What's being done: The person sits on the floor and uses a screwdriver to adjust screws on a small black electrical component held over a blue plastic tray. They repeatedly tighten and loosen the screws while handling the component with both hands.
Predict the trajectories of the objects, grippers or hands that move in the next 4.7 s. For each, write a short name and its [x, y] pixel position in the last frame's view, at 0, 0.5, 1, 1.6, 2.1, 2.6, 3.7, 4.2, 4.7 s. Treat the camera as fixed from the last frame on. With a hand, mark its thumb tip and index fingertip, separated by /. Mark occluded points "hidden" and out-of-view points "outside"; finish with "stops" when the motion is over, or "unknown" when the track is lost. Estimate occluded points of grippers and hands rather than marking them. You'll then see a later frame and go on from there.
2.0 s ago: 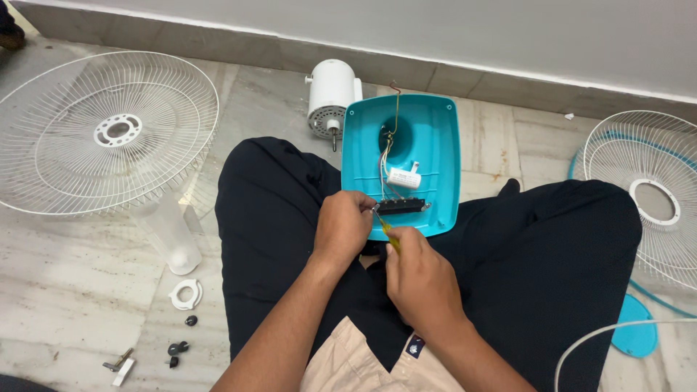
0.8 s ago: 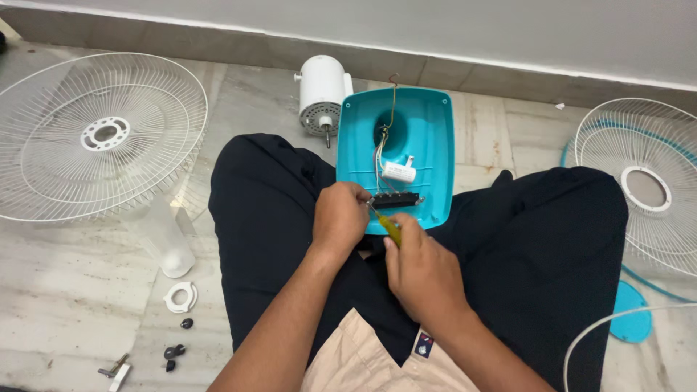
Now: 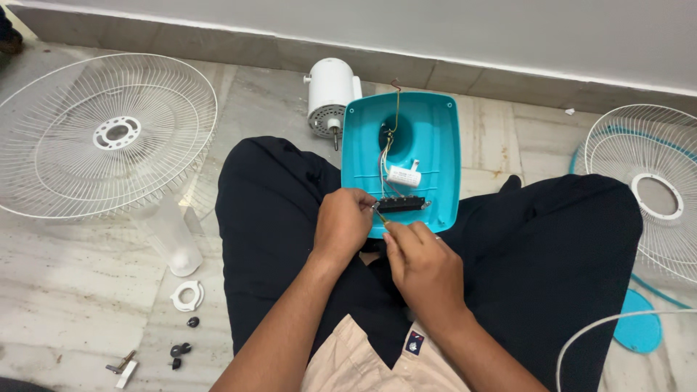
right hand: [385, 238]/[389, 226] [392, 230]/[409, 230] [392, 233]/[399, 224] [385, 242]/[391, 229] [385, 243]/[392, 234] [385, 240]/[394, 232] [383, 249]/[388, 229] [385, 237]/[399, 233] [391, 233]/[403, 230]

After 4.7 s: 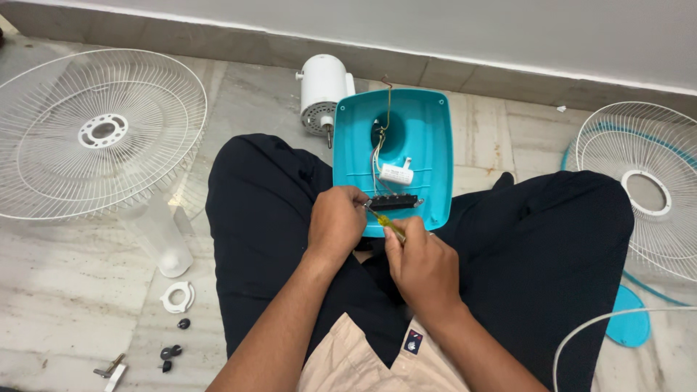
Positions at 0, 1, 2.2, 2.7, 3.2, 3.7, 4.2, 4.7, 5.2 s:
yellow-handled screwdriver: [389, 224] [375, 219] [380, 233] [383, 231] [380, 232] [386, 226] [380, 226] [383, 229] [388, 227]
right hand: [386, 232]/[398, 229] [370, 242]/[373, 222] [372, 246]/[381, 227] [377, 247]/[388, 223] [369, 240]/[382, 223] [385, 234]/[390, 225] [372, 239]/[383, 224] [380, 243]/[385, 226] [380, 228]/[398, 238]

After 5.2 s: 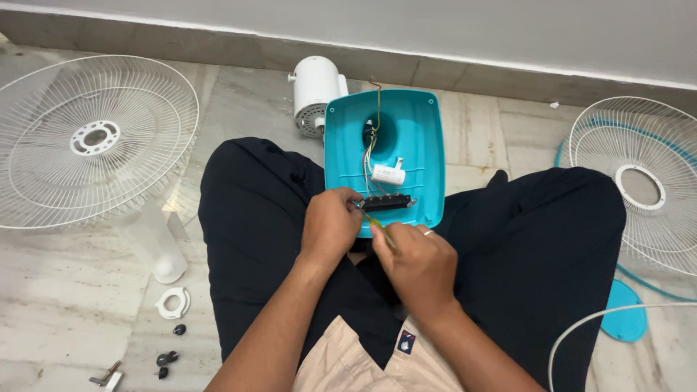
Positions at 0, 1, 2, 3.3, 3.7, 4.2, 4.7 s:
yellow-handled screwdriver: [379, 229] [380, 233] [365, 239] stops
left hand: [353, 210]/[358, 194] [355, 210]/[357, 195] [351, 203]/[359, 195] [351, 205]/[358, 194] [357, 214]/[349, 196] [353, 220]/[365, 222] [360, 215]/[348, 210]
right hand: [371, 229]/[389, 239] [369, 241]/[385, 206] [362, 270]/[357, 246] [346, 266]/[357, 237] [354, 257]/[369, 227] [353, 258]/[368, 225] [360, 261]/[362, 228]

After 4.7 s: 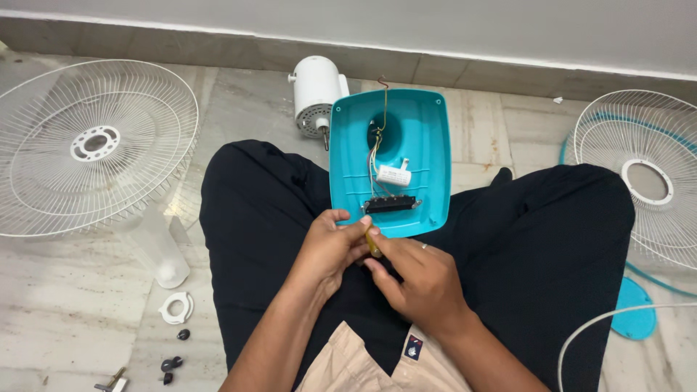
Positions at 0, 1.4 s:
left hand: [366, 217]/[354, 212] [365, 216]/[365, 223]
right hand: [367, 265]/[369, 231] [368, 262]/[363, 250]

